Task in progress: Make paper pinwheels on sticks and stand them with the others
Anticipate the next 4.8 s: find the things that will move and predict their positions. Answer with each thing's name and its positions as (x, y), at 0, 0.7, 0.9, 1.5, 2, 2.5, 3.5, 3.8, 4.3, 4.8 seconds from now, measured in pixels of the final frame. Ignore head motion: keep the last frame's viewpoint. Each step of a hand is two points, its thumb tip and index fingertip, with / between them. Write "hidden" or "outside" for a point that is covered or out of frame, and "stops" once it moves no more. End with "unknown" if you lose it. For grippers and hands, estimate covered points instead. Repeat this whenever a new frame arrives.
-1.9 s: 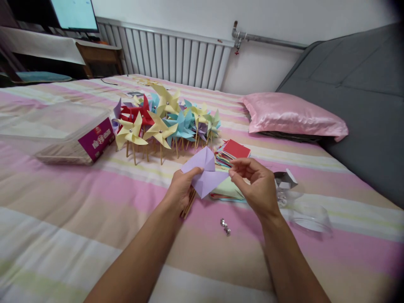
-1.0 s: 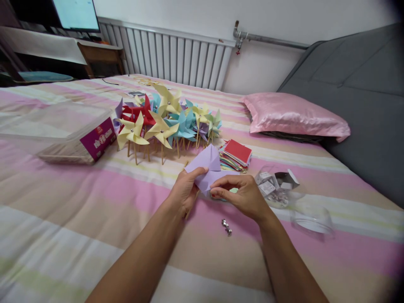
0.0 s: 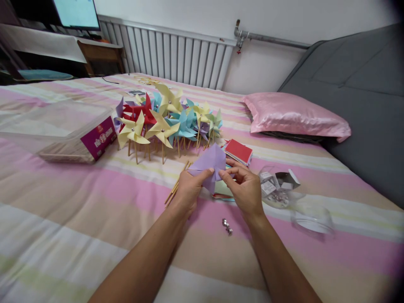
purple paper pinwheel: (212, 167) (214, 168) (214, 167) (214, 166) (217, 168) (224, 185) (221, 184) (221, 184) (211, 173) (209, 169)
left hand: (215, 169)/(213, 165) (216, 171)/(214, 167) (216, 171)/(213, 166) (215, 169)/(212, 163) (219, 171)/(220, 168) (225, 181)/(227, 184) (222, 182)/(221, 177) (222, 182)/(221, 176) (212, 170)/(210, 165) (208, 167)/(206, 162)
right hand: (222, 171)/(221, 175) (222, 172)/(221, 176) (221, 172)/(221, 176) (221, 171)/(235, 159) (223, 171)/(232, 159) (228, 181)/(230, 163) (228, 178)/(229, 162) (231, 172)/(234, 162) (233, 172)/(233, 166) (216, 189)/(209, 178)

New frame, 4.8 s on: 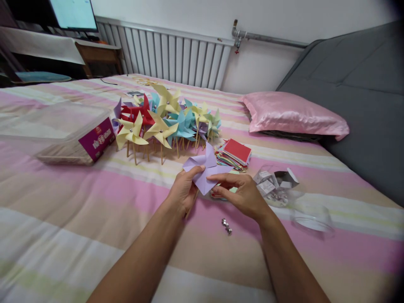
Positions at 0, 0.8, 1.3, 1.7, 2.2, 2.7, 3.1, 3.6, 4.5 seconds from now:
purple paper pinwheel: (207, 169) (207, 167) (209, 168) (211, 167) (214, 167) (215, 169) (216, 170) (210, 169) (214, 173)
right hand: (215, 189)/(207, 179) (213, 178)/(212, 181) (215, 173)/(214, 180) (217, 173)/(217, 178) (218, 174)/(220, 181) (218, 175)/(220, 181) (219, 175)/(220, 181) (216, 175)/(224, 179) (222, 174)/(222, 173)

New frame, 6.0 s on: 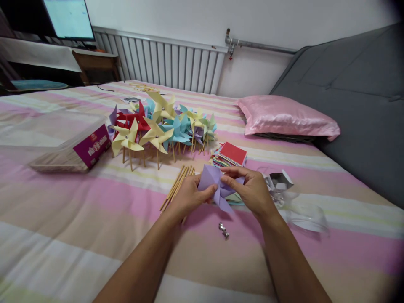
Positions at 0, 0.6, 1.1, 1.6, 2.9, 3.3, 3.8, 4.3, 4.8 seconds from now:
purple paper pinwheel: (217, 187) (216, 187) (215, 187) (216, 188) (218, 191) (218, 202) (212, 182) (211, 182) (216, 183)
left hand: (219, 187)/(213, 194) (218, 187)/(213, 194) (217, 188)/(212, 194) (218, 190)/(213, 195) (212, 178)/(212, 174) (218, 204)/(214, 206) (211, 182)/(210, 183) (214, 181)/(213, 180) (215, 181)/(214, 184)
right hand: (222, 177)/(220, 169) (221, 179)/(217, 169) (221, 177)/(216, 167) (221, 178)/(218, 170) (222, 193)/(219, 173) (223, 206)/(217, 182) (220, 187)/(226, 159) (216, 179)/(216, 167) (218, 180)/(219, 168)

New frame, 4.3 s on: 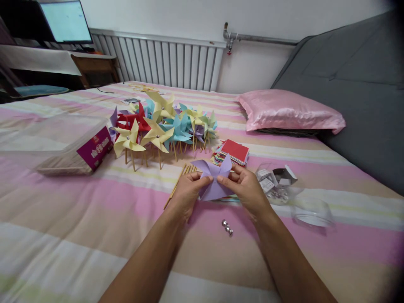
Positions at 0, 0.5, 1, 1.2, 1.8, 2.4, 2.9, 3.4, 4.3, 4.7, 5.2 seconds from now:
purple paper pinwheel: (213, 179) (218, 181) (219, 181) (219, 181) (216, 185) (200, 174) (203, 175) (204, 169) (211, 169) (208, 169) (197, 167)
left hand: (216, 178)/(215, 178) (216, 178)/(216, 181) (216, 176)/(219, 181) (217, 177)/(218, 181) (219, 186)/(219, 182) (199, 171)/(197, 169) (204, 173)/(203, 170) (208, 172)/(208, 174) (215, 175)/(215, 176) (209, 171)/(209, 173) (198, 169)/(198, 168)
right hand: (218, 176)/(217, 165) (220, 178)/(220, 165) (222, 176)/(222, 165) (222, 177)/(223, 165) (217, 183)/(218, 171) (222, 180)/(217, 174) (208, 189)/(204, 187) (211, 176)/(211, 181) (215, 174)/(217, 182) (213, 174)/(215, 180) (230, 243)/(224, 220)

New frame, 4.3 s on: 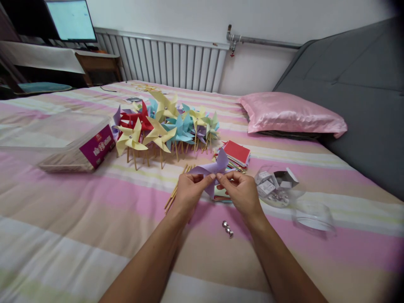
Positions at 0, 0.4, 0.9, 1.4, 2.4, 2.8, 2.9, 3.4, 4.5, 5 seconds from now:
purple paper pinwheel: (213, 170) (210, 169) (199, 167) (199, 167) (199, 167) (199, 167) (200, 166) (212, 169) (215, 171) (215, 172)
small cluster of silver thumbtacks: (228, 228) (228, 228) (226, 226) (222, 220) (212, 206) stops
left hand: (217, 175)/(217, 177) (211, 172)/(211, 173) (200, 169)/(200, 168) (199, 169)/(199, 169) (199, 169)/(198, 172) (200, 168)/(199, 171) (200, 168)/(200, 170) (212, 175)/(213, 173) (216, 176)/(216, 173) (216, 176)/(217, 172)
right hand: (217, 175)/(219, 182) (216, 175)/(217, 180) (231, 244)/(225, 221) (217, 206)/(210, 208) (211, 197)/(202, 195) (209, 201)/(204, 204) (208, 201)/(205, 204) (215, 179)/(214, 178) (217, 176)/(224, 163) (217, 177)/(216, 176)

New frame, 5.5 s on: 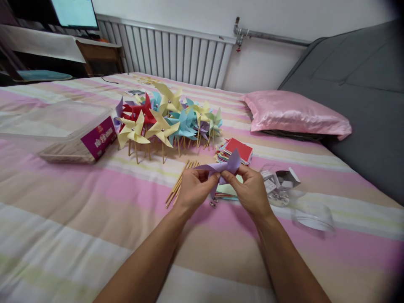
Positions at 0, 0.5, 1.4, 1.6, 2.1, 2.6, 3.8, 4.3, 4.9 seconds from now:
purple paper pinwheel: (220, 168) (220, 174) (242, 167) (241, 167) (240, 168) (240, 168) (254, 170) (241, 179) (241, 179)
wooden stick: hidden hidden (204, 179) (204, 179) (204, 179) (204, 181) (217, 168) (224, 169) hidden
left hand: (223, 175)/(224, 172) (221, 178)/(224, 175) (195, 183)/(198, 184) (200, 183)/(202, 184) (196, 185)/(198, 186) (198, 181)/(197, 184) (215, 173)/(215, 174) (221, 174)/(219, 173) (221, 175)/(219, 171)
right hand: (223, 171)/(221, 172) (223, 176)/(221, 170) (240, 169)/(240, 167) (241, 169)/(239, 166) (239, 170)/(238, 166) (239, 169)/(238, 166) (249, 173)/(244, 170) (241, 178)/(243, 176) (240, 177)/(244, 176)

